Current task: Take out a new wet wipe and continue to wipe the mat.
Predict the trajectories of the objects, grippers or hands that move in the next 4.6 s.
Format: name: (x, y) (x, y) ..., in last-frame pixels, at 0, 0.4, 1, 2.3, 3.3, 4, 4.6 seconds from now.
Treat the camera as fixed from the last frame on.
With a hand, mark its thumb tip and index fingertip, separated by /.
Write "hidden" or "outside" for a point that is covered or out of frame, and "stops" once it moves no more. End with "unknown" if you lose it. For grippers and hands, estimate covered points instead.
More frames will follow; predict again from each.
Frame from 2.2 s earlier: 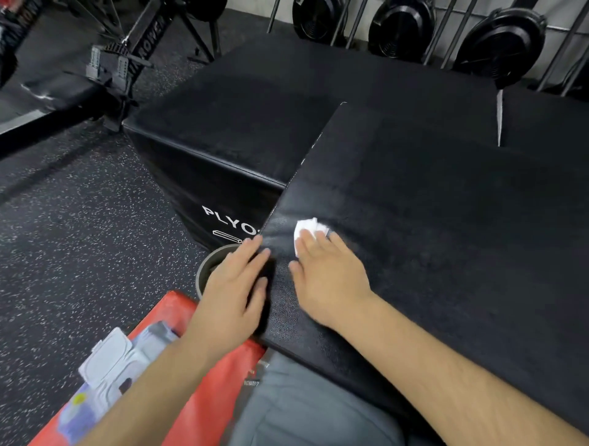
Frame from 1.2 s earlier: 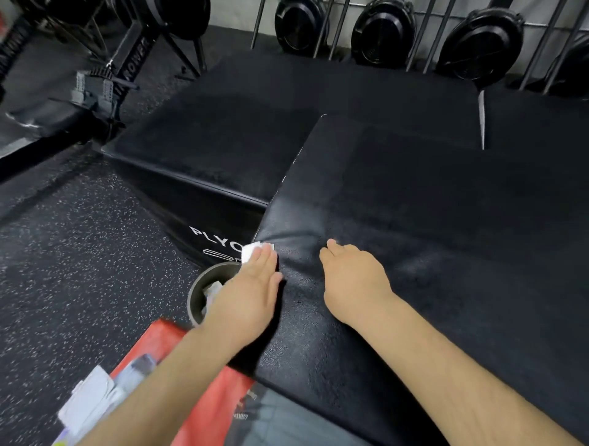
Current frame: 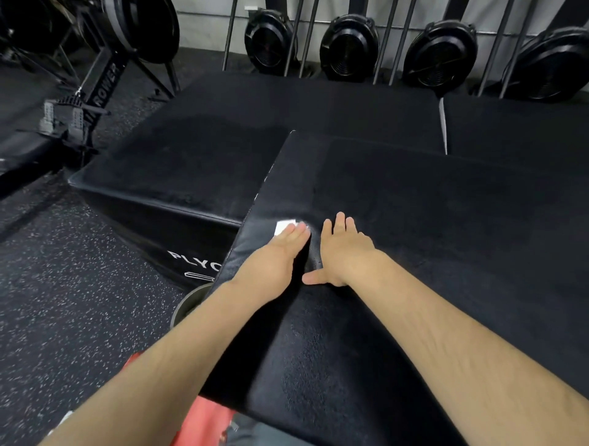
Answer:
white wet wipe: (287, 228) (287, 212) (279, 211) (250, 227) (264, 194) (294, 189) (308, 180)
left hand: (290, 252)/(306, 220) (294, 234)/(302, 200) (281, 229)/(296, 201) (257, 250)/(264, 225) (281, 213)/(283, 196) (310, 209)/(313, 200) (321, 196)/(325, 182)
right hand: (302, 278)/(329, 215) (301, 279)/(328, 215) (302, 278)/(329, 216) (297, 280)/(319, 222) (281, 253)/(305, 201) (314, 232)/(344, 188) (312, 235)/(342, 189)

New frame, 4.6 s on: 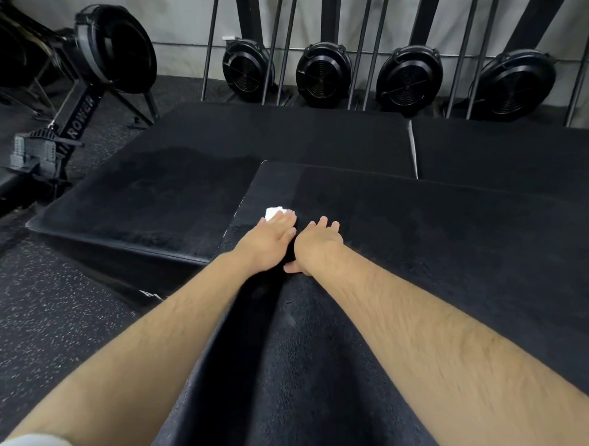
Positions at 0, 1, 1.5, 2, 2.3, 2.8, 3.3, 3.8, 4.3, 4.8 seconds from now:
white wet wipe: (277, 214) (245, 209) (252, 205) (282, 193) (286, 188) (270, 195) (262, 188) (267, 177) (298, 168) (272, 167)
left hand: (290, 230)/(296, 215) (254, 222)/(261, 209) (259, 221)/(267, 205) (294, 211)/(295, 202) (296, 203)/(299, 195) (276, 209)/(283, 197) (273, 201)/(277, 188) (274, 188)/(280, 178) (308, 180)/(313, 170) (278, 177)/(283, 167)
right hand: (285, 270)/(314, 219) (285, 273)/(312, 219) (285, 272)/(310, 218) (285, 273)/(306, 220) (288, 271)/(306, 220) (286, 270)/(308, 218) (293, 221)/(315, 182) stops

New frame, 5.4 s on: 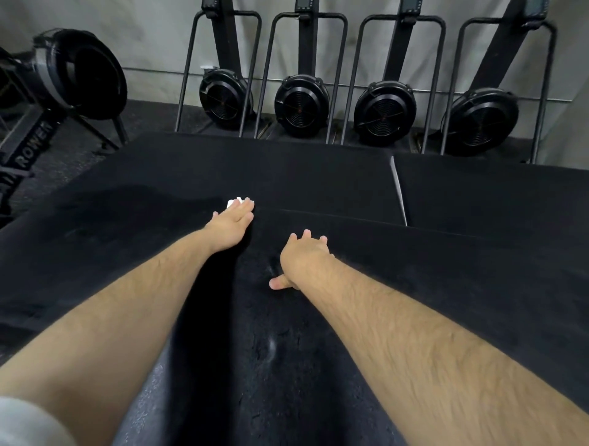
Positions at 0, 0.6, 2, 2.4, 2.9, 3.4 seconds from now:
white wet wipe: (237, 204) (225, 218) hidden hidden (372, 178) (377, 200)
black padded mat: (361, 341) (361, 341) (395, 338) (392, 282) (393, 303) (393, 303)
left hand: (247, 214)/(254, 203) (237, 231)/(244, 217) (399, 235)/(382, 217) (390, 166)/(371, 146) (373, 182)/(377, 172) (368, 197)/(380, 194)
right hand: (267, 287)/(294, 233) (269, 287)/(295, 232) (435, 245)/(441, 221) (420, 173)/(435, 154) (399, 190)/(392, 174) (380, 203)/(379, 205)

